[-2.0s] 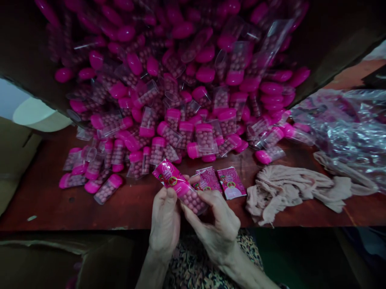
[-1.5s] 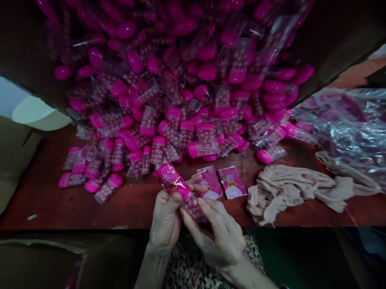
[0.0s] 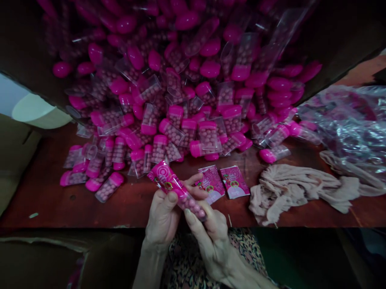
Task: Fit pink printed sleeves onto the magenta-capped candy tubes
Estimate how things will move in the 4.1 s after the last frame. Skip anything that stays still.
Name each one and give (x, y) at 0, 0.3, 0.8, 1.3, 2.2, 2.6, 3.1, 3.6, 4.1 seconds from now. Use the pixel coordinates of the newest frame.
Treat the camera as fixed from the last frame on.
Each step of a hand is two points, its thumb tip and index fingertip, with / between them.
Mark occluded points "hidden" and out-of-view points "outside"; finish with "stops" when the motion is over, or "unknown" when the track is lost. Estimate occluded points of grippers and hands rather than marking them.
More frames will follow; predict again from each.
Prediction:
magenta-capped candy tube: (189, 204) (193, 198) (191, 193) (180, 198) (180, 197) (188, 196) (95, 224) hidden hidden
pink printed sleeve: (165, 178) (168, 179) (169, 176) (162, 179) (165, 179) (176, 186) (76, 220) hidden hidden
left hand: (177, 190)/(189, 186) (185, 191)/(193, 188) (183, 189)/(191, 180) (175, 183)/(182, 183) (163, 183)/(182, 178) (182, 191)/(195, 194) (123, 205)/(145, 192) unknown
right hand: (189, 211)/(184, 214) (190, 203)/(183, 209) (192, 199)/(186, 207) (180, 205)/(176, 214) (185, 204)/(181, 213) (187, 201)/(192, 223) (220, 204)/(213, 203) (279, 189)/(276, 192) (288, 195)/(283, 191)

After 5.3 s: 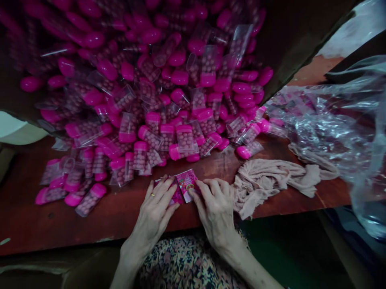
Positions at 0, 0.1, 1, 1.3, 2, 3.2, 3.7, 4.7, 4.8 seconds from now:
pink printed sleeve: (171, 191) (171, 192) (153, 198) (162, 193) (169, 191) (162, 195) (160, 201) (149, 197) (156, 195)
left hand: (175, 202)/(180, 185) (175, 205)/(176, 185) (146, 199)/(150, 196) (161, 192)/(158, 187) (163, 189)/(161, 184) (154, 197)/(154, 197) (147, 199)/(155, 207) (141, 192)/(136, 195) (151, 188)/(147, 191)
right hand: (195, 189)/(195, 183) (199, 187)/(198, 181) (168, 210)/(161, 205) (169, 203)/(174, 195) (179, 194)/(173, 190) (175, 198)/(169, 193) (177, 197)/(172, 201) (183, 146)/(190, 137) (185, 143)/(191, 134)

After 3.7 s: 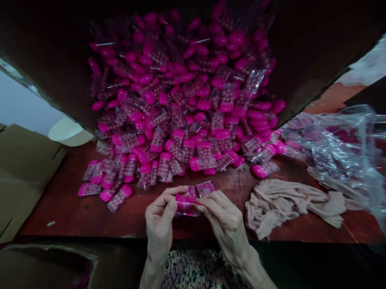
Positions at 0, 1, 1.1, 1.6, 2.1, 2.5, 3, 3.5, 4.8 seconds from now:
pink printed sleeve: (186, 204) (175, 200) (181, 199) (190, 195) (179, 193) (177, 194) (182, 197) (175, 192) (177, 186)
magenta-capped candy tube: (206, 155) (206, 150) (207, 150) (200, 158) (221, 182) (207, 197) (205, 204) (198, 202) (191, 207)
left hand: (176, 200)/(181, 208) (169, 195)/(164, 197) (177, 193)/(172, 195) (187, 187)/(183, 191) (174, 186)/(170, 189) (172, 187)/(168, 191) (177, 188)/(174, 188) (183, 189)/(179, 182) (186, 194)/(193, 195)
right hand: (199, 203)/(194, 206) (205, 160)/(210, 152) (206, 157)/(211, 150) (202, 170)/(205, 160) (233, 190)/(228, 180) (221, 208)/(215, 195) (220, 206)/(211, 199) (208, 211)/(203, 197) (196, 220)/(194, 204)

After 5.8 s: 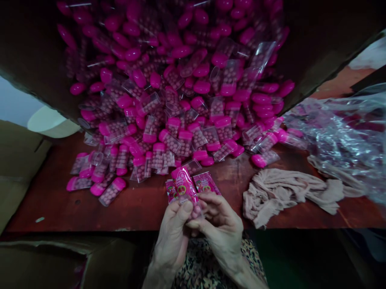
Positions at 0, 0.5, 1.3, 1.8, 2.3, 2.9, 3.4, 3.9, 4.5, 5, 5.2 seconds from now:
pink printed sleeve: (184, 185) (183, 190) (184, 193) hidden hidden hidden hidden hidden hidden hidden hidden
pink printed sleeve: (171, 189) (171, 189) (171, 189) (171, 189) (171, 189) (182, 190) (180, 190) (181, 191) (188, 195) (187, 199) (186, 203)
left hand: (190, 199)/(194, 207) (186, 194)/(190, 198) (187, 197)/(193, 199) unknown
right hand: (189, 217)/(199, 199) (191, 211)/(194, 200) (191, 211)/(194, 194) (265, 201)/(271, 188) unknown

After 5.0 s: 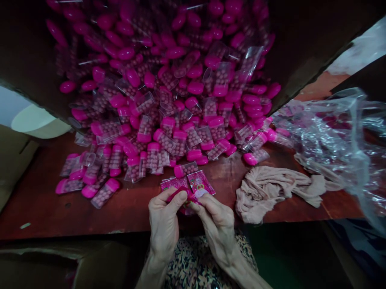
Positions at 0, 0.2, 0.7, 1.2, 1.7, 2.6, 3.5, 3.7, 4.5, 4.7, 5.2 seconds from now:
pink printed sleeve: (182, 197) (181, 201) (178, 209) (150, 206) (149, 204) (159, 204) (152, 202) (154, 201) (158, 190) (160, 189) (165, 189)
magenta-capped candy tube: (186, 169) (186, 169) (186, 169) (186, 169) (186, 169) (186, 169) (186, 169) (185, 170) (187, 194) (188, 198) (188, 199)
pink printed sleeve: (201, 185) (201, 185) (201, 185) (201, 185) (197, 180) (211, 181) stops
left hand: (187, 191)/(184, 190) (184, 191)/(181, 193) (177, 197)/(174, 199) (152, 199)/(147, 199) (146, 196)/(140, 197) (156, 197)/(152, 196) (149, 193)/(145, 194) (151, 192)/(147, 193) (154, 182)/(154, 182) (156, 182)/(155, 182) (163, 183)/(161, 179)
right hand: (194, 203)/(190, 209) (191, 205)/(186, 210) (189, 209)/(184, 213) (182, 206)/(178, 193) (187, 194)/(182, 189) (181, 200)/(178, 191) (190, 195)/(180, 188) (192, 179)/(184, 168) (182, 199)/(191, 193) (182, 202)/(190, 196) (183, 204)/(189, 195)

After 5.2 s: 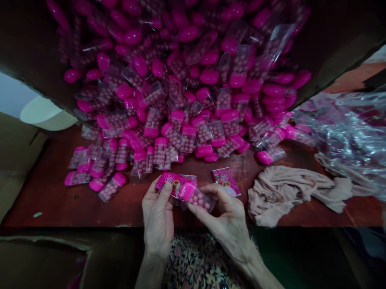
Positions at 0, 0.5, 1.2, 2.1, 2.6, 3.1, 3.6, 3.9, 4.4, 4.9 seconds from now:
pink printed sleeve: (172, 185) (172, 183) (172, 181) (175, 181) (176, 181) (173, 180) (174, 182) (172, 182) (150, 198) hidden
magenta-capped candy tube: (197, 197) (194, 196) (197, 198) (197, 202) (197, 195) (190, 196) (189, 195) (180, 203) (160, 207) hidden
left hand: (171, 180)/(168, 175) (169, 180)/(167, 175) (181, 184)/(184, 176) (193, 188)/(195, 186) (183, 187)/(192, 183) (183, 187)/(190, 184) (183, 188)/(187, 189) (176, 188)/(180, 193) (161, 203)/(166, 202) (192, 224)/(186, 208)
right hand: (192, 203)/(199, 194) (191, 203)/(196, 192) (193, 205)/(201, 195) (191, 205)/(197, 197) (191, 203)/(199, 189) (189, 207)/(192, 188) (190, 205)/(191, 185) (186, 215)/(191, 181) (192, 220)/(194, 189) (268, 199)/(270, 189)

